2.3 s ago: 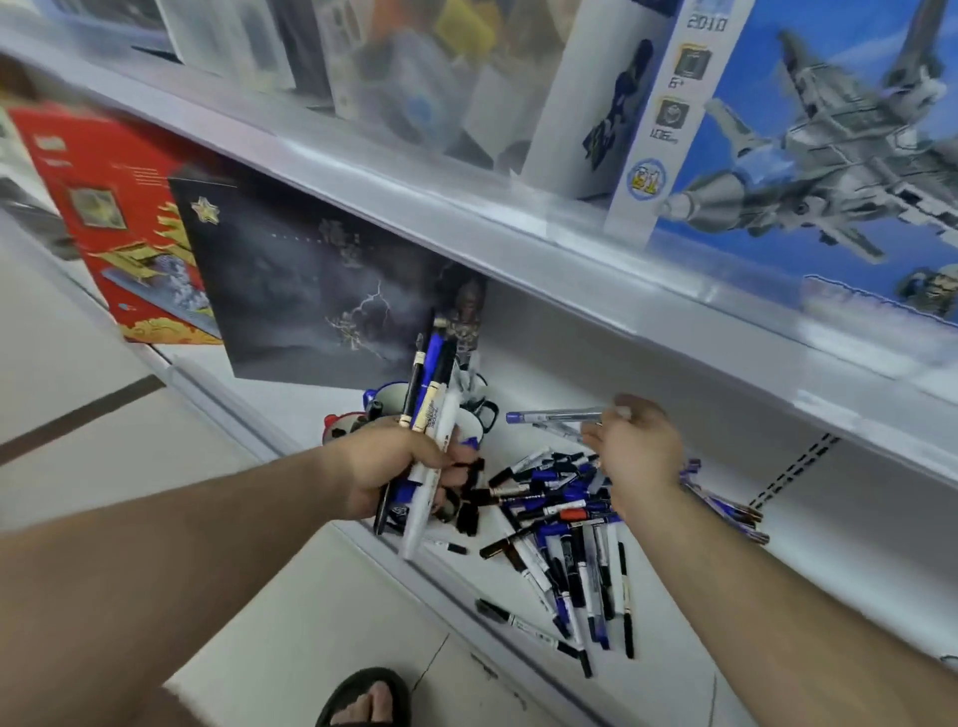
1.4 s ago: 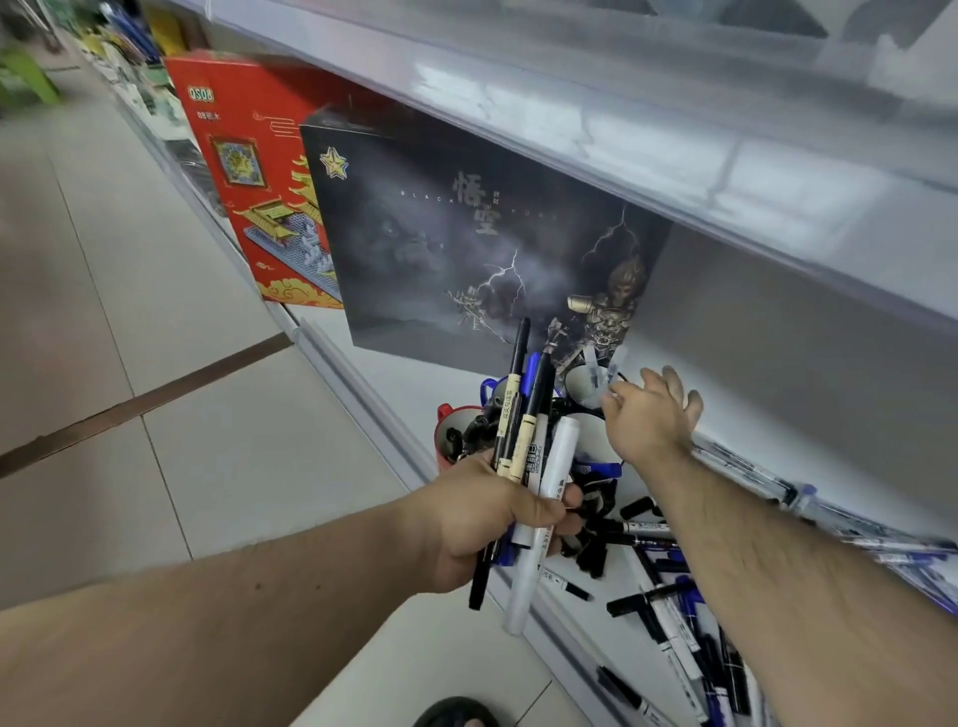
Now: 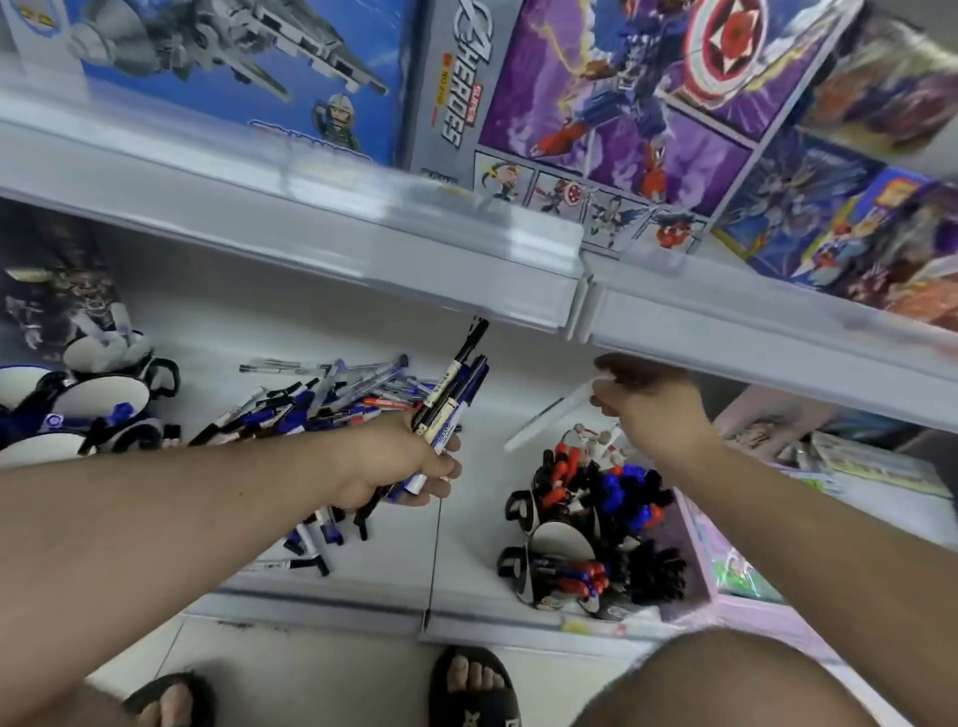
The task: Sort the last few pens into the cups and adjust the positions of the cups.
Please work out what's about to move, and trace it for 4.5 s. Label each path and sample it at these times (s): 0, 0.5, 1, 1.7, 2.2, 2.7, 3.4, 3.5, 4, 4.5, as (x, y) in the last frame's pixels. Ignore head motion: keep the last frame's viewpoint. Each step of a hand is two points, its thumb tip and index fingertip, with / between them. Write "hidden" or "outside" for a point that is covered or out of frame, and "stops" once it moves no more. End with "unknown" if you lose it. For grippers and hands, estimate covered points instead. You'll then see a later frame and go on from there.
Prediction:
white pen: (554, 414) (625, 404) hidden hidden hidden hidden hidden hidden hidden hidden
bunch of black pens with cream labels: (437, 408) (493, 436) (477, 444) (479, 451) (413, 426) (317, 436) (289, 474) (291, 475) (321, 471) (361, 425)
slim blue marker: hidden hidden hidden hidden hidden hidden (315, 419) (310, 412) (271, 401) (236, 446)
white marker with black cap: hidden hidden hidden hidden hidden hidden (295, 413) (288, 412) (248, 408) (193, 467)
thick blue marker: (446, 424) (501, 453) (485, 459) (494, 458) (411, 437) (309, 411) (273, 420) (264, 411) (230, 416) (170, 451)
left hand: (447, 467)/(455, 452) (505, 495)/(513, 477) (486, 499)/(499, 479) (472, 508)/(486, 485) (399, 489)/(408, 455) (315, 493)/(312, 461) (314, 425)/(326, 467) (306, 411)/(330, 471) (303, 420)/(330, 446) (242, 491)/(252, 491)
right hand: (596, 387)/(589, 381) (657, 385)/(653, 400) (592, 422)/(589, 440) (569, 354)/(534, 377) (436, 356)/(459, 369) (339, 378)/(364, 373) (323, 406)/(337, 383) (325, 412)/(341, 387) (356, 420)/(367, 395) (400, 388)/(418, 370)

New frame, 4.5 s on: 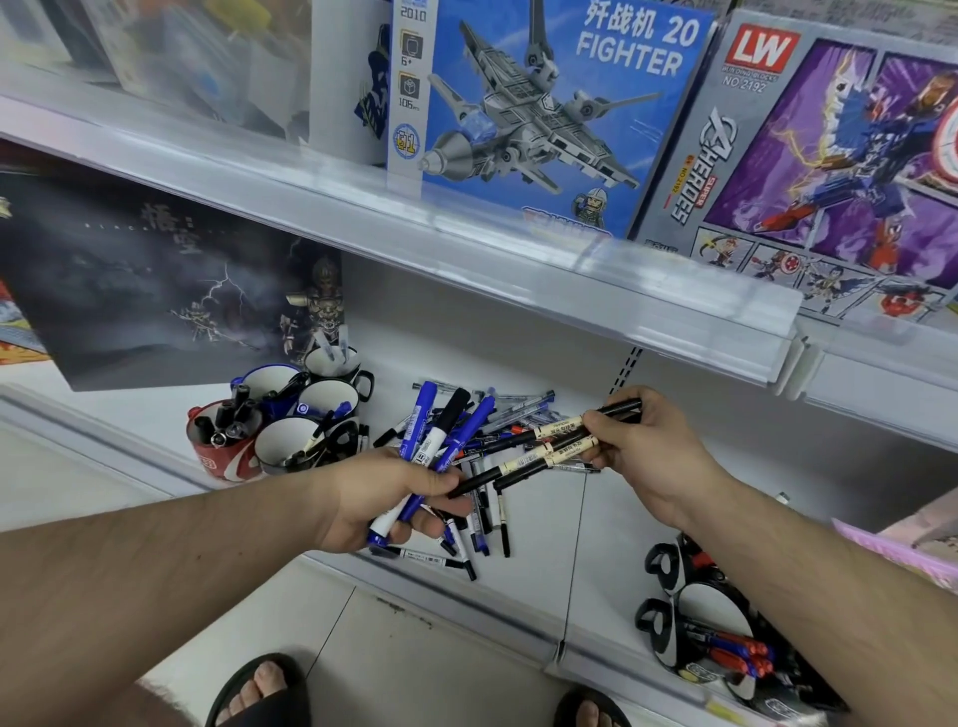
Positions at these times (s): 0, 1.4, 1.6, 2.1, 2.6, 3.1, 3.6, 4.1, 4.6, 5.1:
bunch of black pens with cream labels: (546, 447) (437, 424) (400, 427) (311, 410) hidden hidden hidden hidden hidden hidden
slim blue marker: (454, 447) (381, 409) (307, 378) (216, 366) (238, 378) (288, 376) (442, 395) (702, 511) (751, 611) (745, 616)
white marker with black cap: (424, 457) (359, 418) (282, 392) (191, 390) (212, 402) (257, 406) (369, 406) (625, 512) (633, 541) (647, 532)
thick blue marker: (410, 442) (341, 405) (266, 380) (173, 382) (195, 396) (240, 389) (355, 392) (620, 493) (621, 526) (624, 531)
left hand: (456, 483)/(460, 485) (379, 449)/(376, 450) (310, 416)/(305, 420) (224, 404)/(222, 411) (249, 407)/(241, 417) (293, 414)/(299, 416) (398, 426)/(404, 424) (654, 542)/(640, 542) (663, 554)/(650, 573) (660, 551)/(683, 568)
right hand: (584, 419)/(602, 405) (502, 374)/(490, 396) (453, 374)/(448, 395) (335, 365)/(346, 379) (275, 443)/(294, 439) (346, 374)/(328, 354) (476, 397)/(472, 374) (774, 491)/(746, 478) (769, 608)/(752, 597) (734, 587)/(737, 605)

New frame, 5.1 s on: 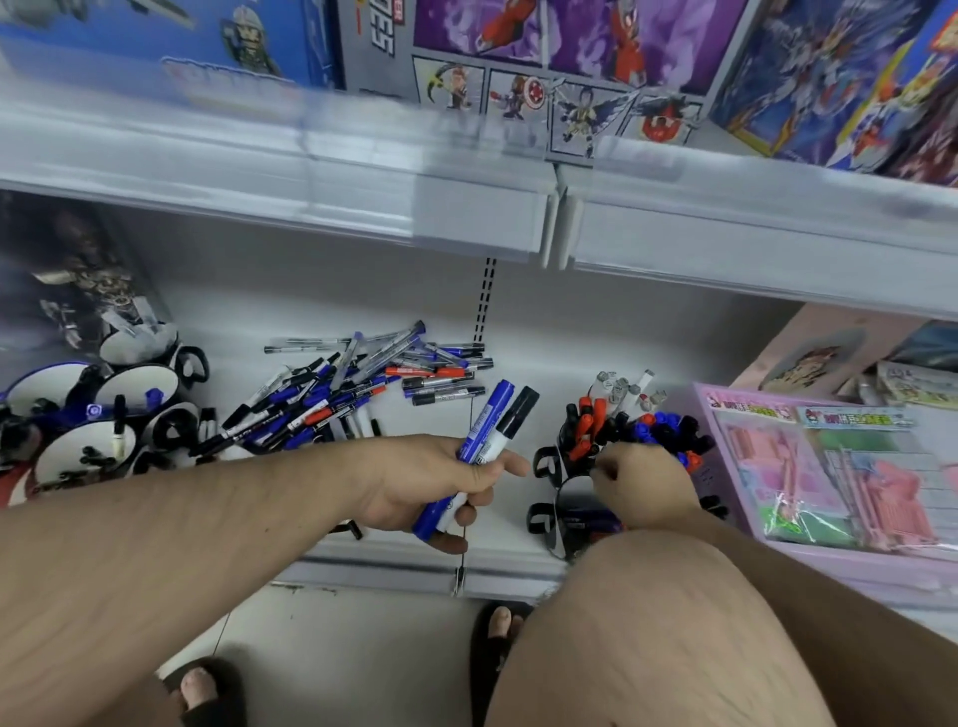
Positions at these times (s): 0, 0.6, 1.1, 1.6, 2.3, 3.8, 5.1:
white marker with black cap: (489, 450) (576, 411) (632, 418) hidden hidden hidden hidden
thick blue marker: (465, 456) (495, 445) (482, 436) (477, 428) (393, 354) (135, 404) (143, 401)
left hand: (504, 466)/(529, 476) (533, 450)/(546, 456) (498, 431)/(514, 445) (484, 430)/(505, 436) (414, 362)/(434, 367) (134, 457)/(135, 450) (225, 468)/(236, 461)
right hand: (600, 473)/(604, 489) (612, 373)/(611, 363) (660, 389)/(674, 371) (621, 429)/(623, 429) (410, 405)/(421, 399) (145, 392)/(169, 405) (283, 500)/(336, 435)

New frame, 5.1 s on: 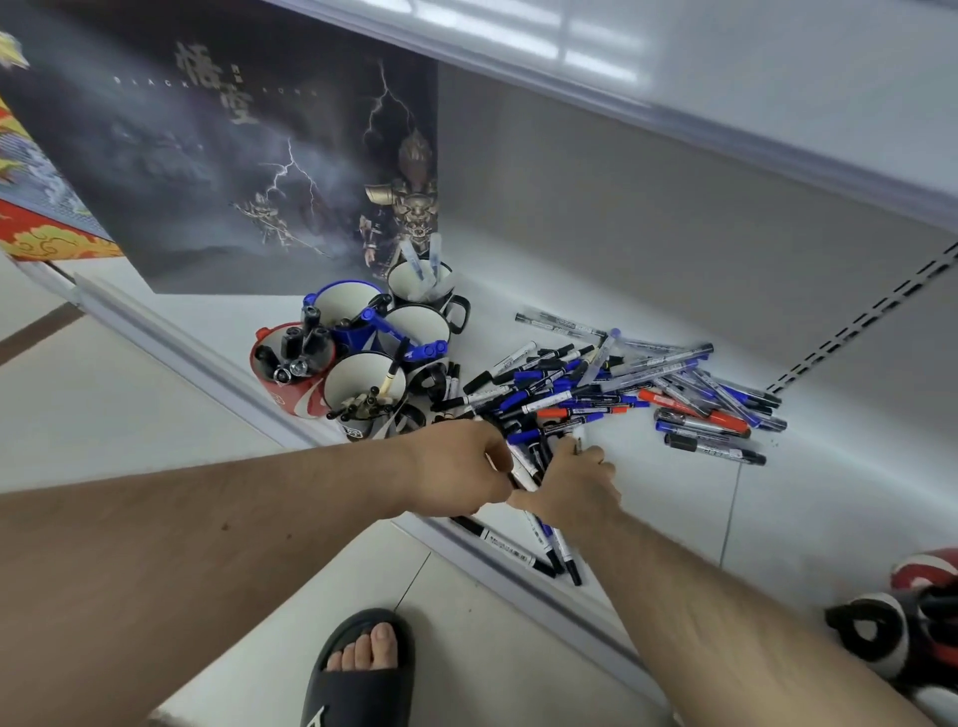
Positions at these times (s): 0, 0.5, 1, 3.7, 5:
bunch of assorted pens and markers: (548, 502) (574, 515) (617, 541) (909, 701) (947, 712)
left hand: (508, 483)/(513, 472) (527, 497)/(531, 480) (534, 499)/(539, 480) outside outside
right hand: (506, 497)/(570, 444) (558, 547)/(574, 476) (599, 559)/(613, 499) outside/(924, 485) outside

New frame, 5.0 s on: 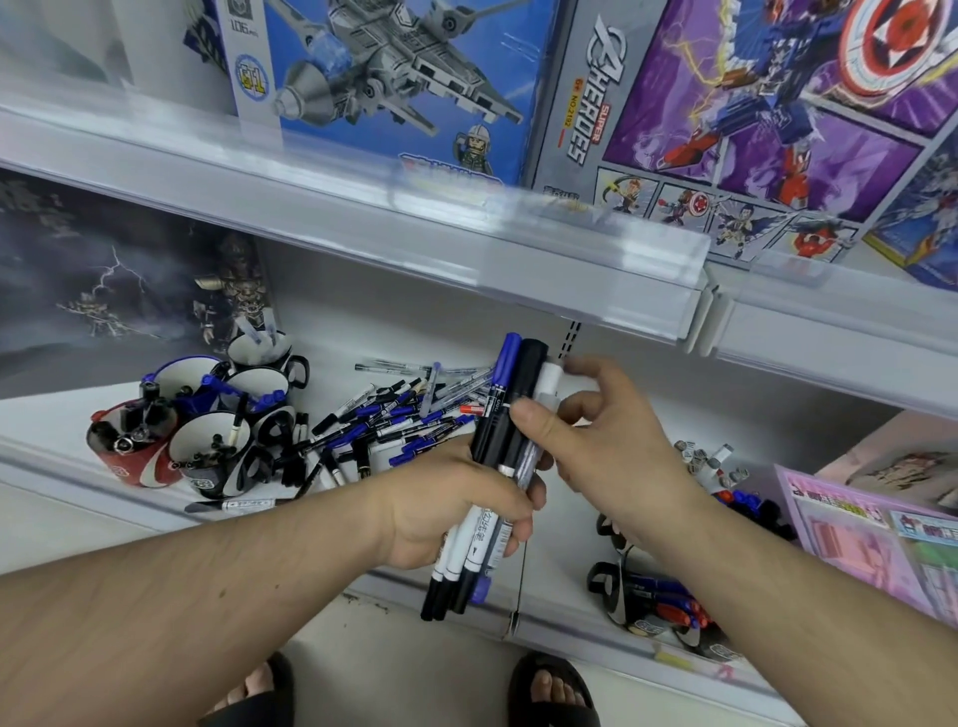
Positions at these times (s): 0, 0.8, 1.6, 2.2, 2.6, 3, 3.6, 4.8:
bunch of assorted pens and markers: (486, 472) (433, 464) (151, 429) (138, 418) (153, 416) (225, 427) (470, 447) (580, 475)
clear pen with blue tip: (506, 517) (530, 512) (288, 318) (263, 327) hidden hidden hidden hidden
white pen: (524, 442) (470, 466) (186, 402) (169, 393) (191, 392) (270, 402) (572, 399) (709, 458)
thick black marker: (513, 408) (467, 413) (157, 371) (136, 363) (164, 359) (251, 371) (505, 396) (610, 439)
left hand: (523, 524)/(540, 499) (460, 536)/(501, 492) (198, 447)/(205, 419) (192, 430)/(198, 407) (203, 445)/(213, 408) (273, 469)/(280, 425) (500, 493)/(518, 445) (611, 511)/(595, 483)
right hand: (511, 403)/(544, 366) (533, 373)/(525, 385) (312, 309)/(303, 289) (262, 344)/(267, 340) (246, 291)/(242, 318) (260, 337)/(275, 348) (627, 365)/(629, 362) (682, 462)/(694, 473)

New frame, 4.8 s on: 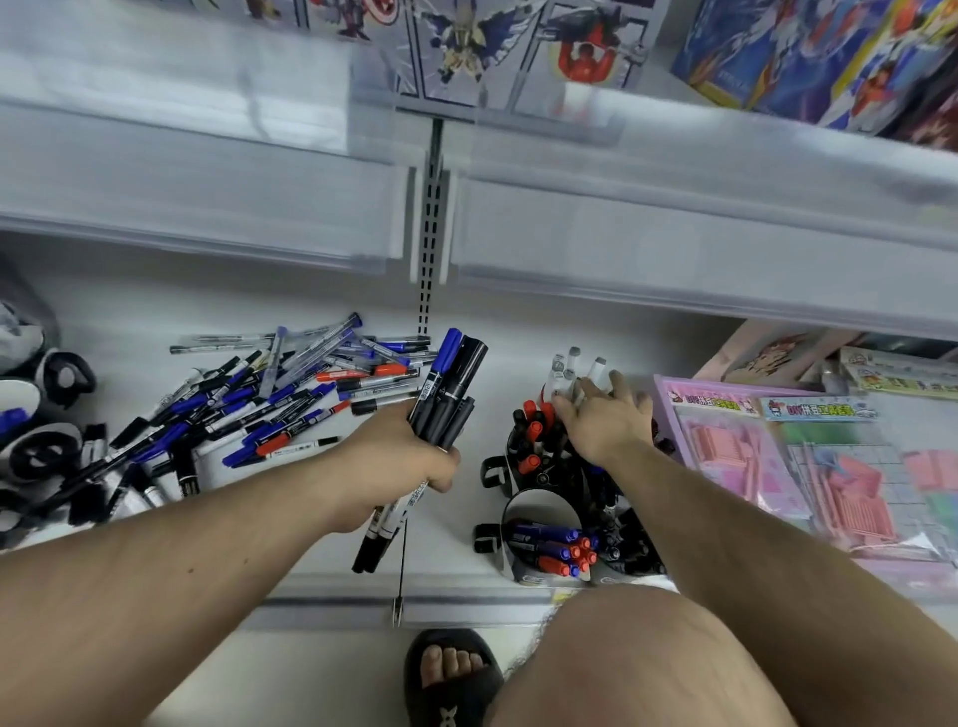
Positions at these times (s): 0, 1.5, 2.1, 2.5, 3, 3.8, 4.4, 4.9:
bunch of assorted pens and markers: (419, 447) (429, 470) (431, 460) (422, 462) (445, 448) (310, 516) (313, 524) (418, 476)
thick black marker: (451, 396) (679, 397) (670, 431) hidden hidden hidden hidden hidden
pair of white markers with black caps: (404, 495) (412, 526) (416, 510) (410, 511) (434, 509) (413, 523) (417, 500) (679, 497)
left hand: (452, 488)/(446, 448) (492, 496)/(491, 474) (500, 464)/(477, 470) (489, 474)/(472, 468) (516, 470)/(496, 446) (398, 531)/(425, 512) (381, 516)/(404, 524) (468, 470)/(475, 472)
right hand: (558, 395)/(576, 402) (755, 386)/(753, 362) (702, 423)/(693, 403) (615, 468)/(635, 434) (505, 377)/(514, 399) (452, 420)/(436, 413) (475, 406)/(468, 404) (738, 466)/(718, 466)

